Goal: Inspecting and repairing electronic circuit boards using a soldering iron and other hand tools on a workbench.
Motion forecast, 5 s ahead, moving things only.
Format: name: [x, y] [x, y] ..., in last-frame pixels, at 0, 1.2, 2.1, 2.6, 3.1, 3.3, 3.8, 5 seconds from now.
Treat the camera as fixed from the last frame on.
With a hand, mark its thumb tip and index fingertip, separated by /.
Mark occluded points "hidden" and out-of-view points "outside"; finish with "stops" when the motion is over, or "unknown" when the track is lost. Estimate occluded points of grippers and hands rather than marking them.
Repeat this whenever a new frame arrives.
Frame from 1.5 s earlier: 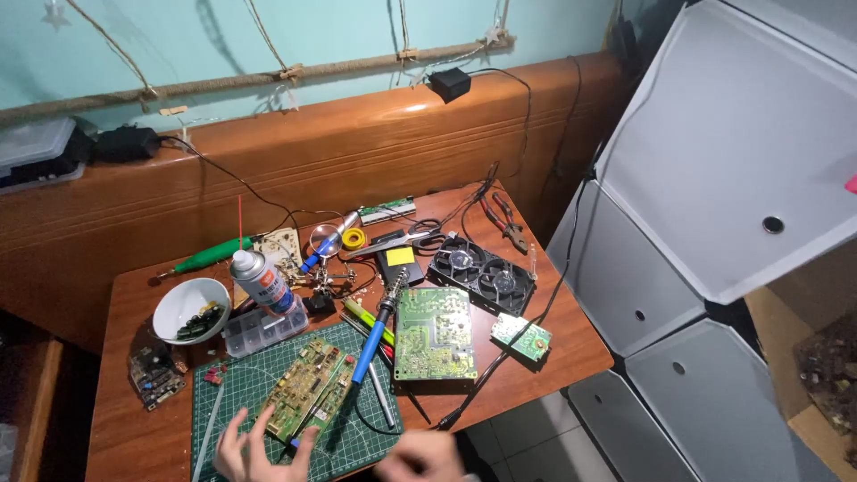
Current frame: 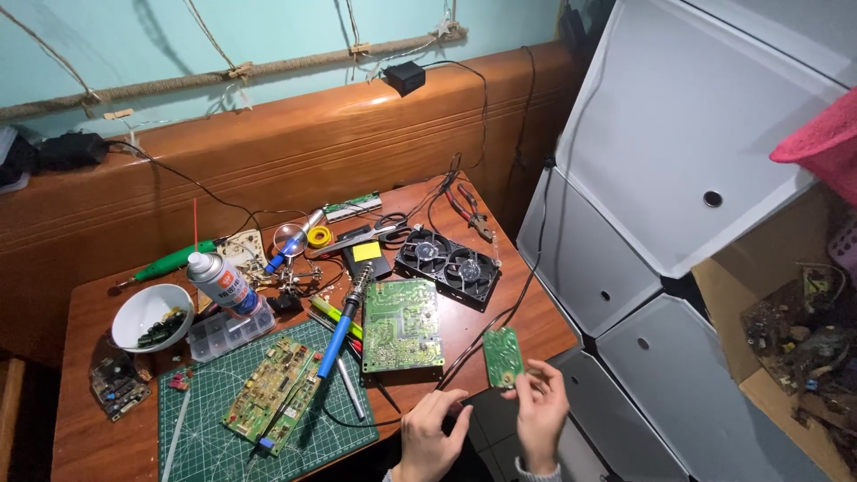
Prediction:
small green circuit board: [503, 357] [187, 397] [212, 387] stops
large green circuit board: [402, 325] [397, 329] [415, 341] [434, 331] [331, 371] [244, 399] outside [125, 447]
left hand: [468, 406]/[467, 395] [181, 416]/[147, 405] [228, 393]/[193, 386] [297, 403]/[277, 383] [299, 442]/[282, 416] [221, 474]/outside outside [283, 452]/[298, 452]
right hand: [518, 376]/[529, 364] [429, 347]/[437, 331] [446, 351]/[447, 355] [472, 347]/[471, 348] [373, 401]/[372, 394] [307, 453]/[305, 406] outside/[226, 470] [323, 434]/[297, 455]

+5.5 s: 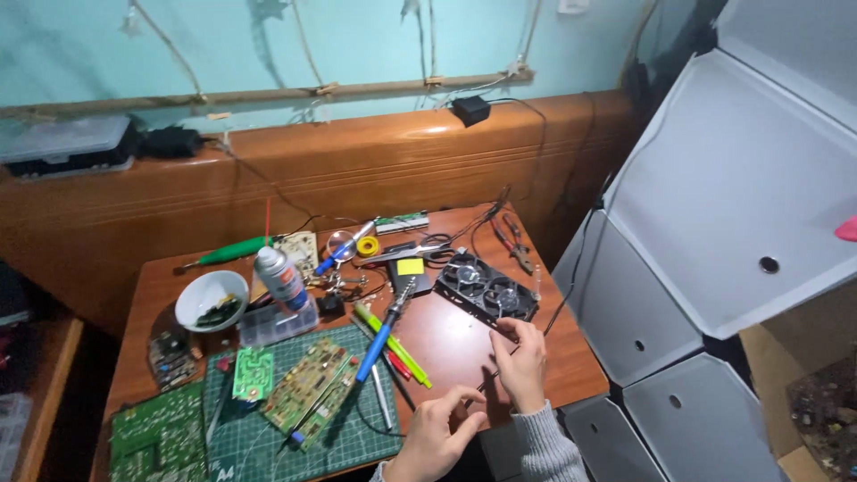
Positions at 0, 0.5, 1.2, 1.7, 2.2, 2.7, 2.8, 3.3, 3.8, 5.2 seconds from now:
black dual cooling fan: [486, 291] [487, 291] [495, 287] [496, 276] stops
red-handled pliers: [510, 240] [510, 240] [510, 240] [510, 240] [510, 240] [510, 240] [510, 240] [510, 240] [513, 235] [498, 220]
left hand: [483, 414]/[485, 402] [510, 383]/[511, 369] [513, 362]/[512, 345] [515, 347]/[506, 321] [517, 322]/[506, 299] [514, 314]/[508, 303] [513, 313]/[507, 303] [513, 315]/[510, 307] stops
right hand: [495, 333]/[497, 324] [507, 326]/[507, 324] [518, 310]/[518, 314] [519, 298]/[520, 302] [533, 310]/[521, 312] [517, 351]/[509, 346] [529, 346]/[524, 342] [526, 326]/[523, 324] [512, 267]/[507, 256] [526, 251]/[517, 247]

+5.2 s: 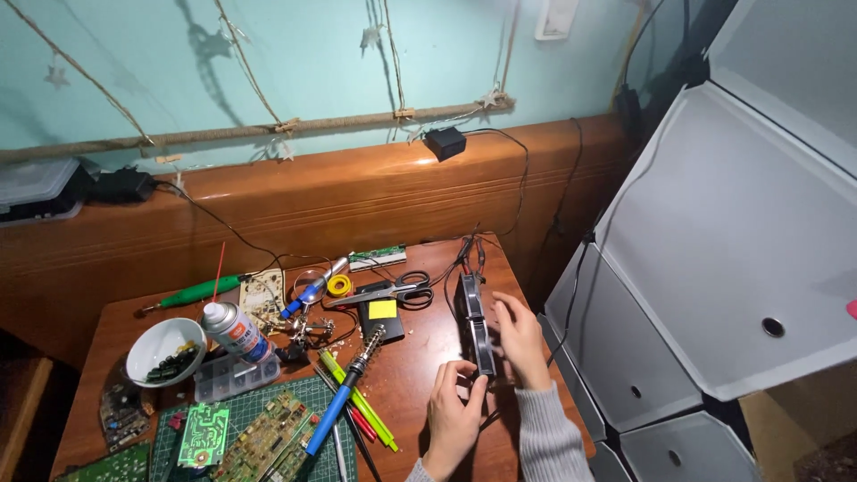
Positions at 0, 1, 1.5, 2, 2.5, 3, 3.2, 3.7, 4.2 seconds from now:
black power adapter: [445, 142] [445, 142] [445, 142] [445, 142] [445, 142] [444, 141] [440, 148] [562, 141] [557, 41]

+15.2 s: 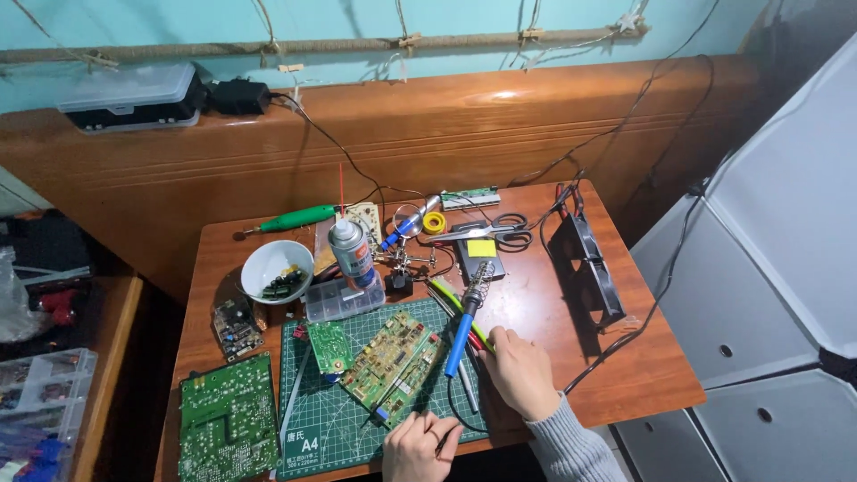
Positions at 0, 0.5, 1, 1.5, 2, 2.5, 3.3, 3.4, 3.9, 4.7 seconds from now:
long yellow-green tool: [465, 316] [507, 344] [525, 330] [539, 328] [544, 325] [553, 334] stops
red-handled needle file: [470, 337] [497, 346] [511, 348] [517, 348] [517, 348] [517, 348] [517, 345] [518, 347] [511, 333] [511, 333]
small red-handled screwdriver: hidden [471, 334] [471, 334] [471, 334] [471, 334] [471, 334] [471, 334] [471, 334] [472, 335] [486, 354]
left hand: [462, 426]/[456, 429] [461, 427]/[455, 428] [460, 426]/[454, 427] [459, 424]/[455, 424] [470, 429]/[459, 431] [466, 430]/[459, 430] [465, 425]/[457, 430] [465, 426]/[459, 429] [467, 425]/[457, 433] [498, 438]/[503, 412]
right hand: [481, 352]/[496, 348] [517, 371]/[533, 383] [539, 351]/[539, 365] [551, 355]/[555, 348] [557, 354]/[561, 347] [560, 370]/[575, 360] [523, 374]/[527, 358] [522, 374]/[528, 361] [491, 354]/[503, 361] [494, 378]/[508, 383]

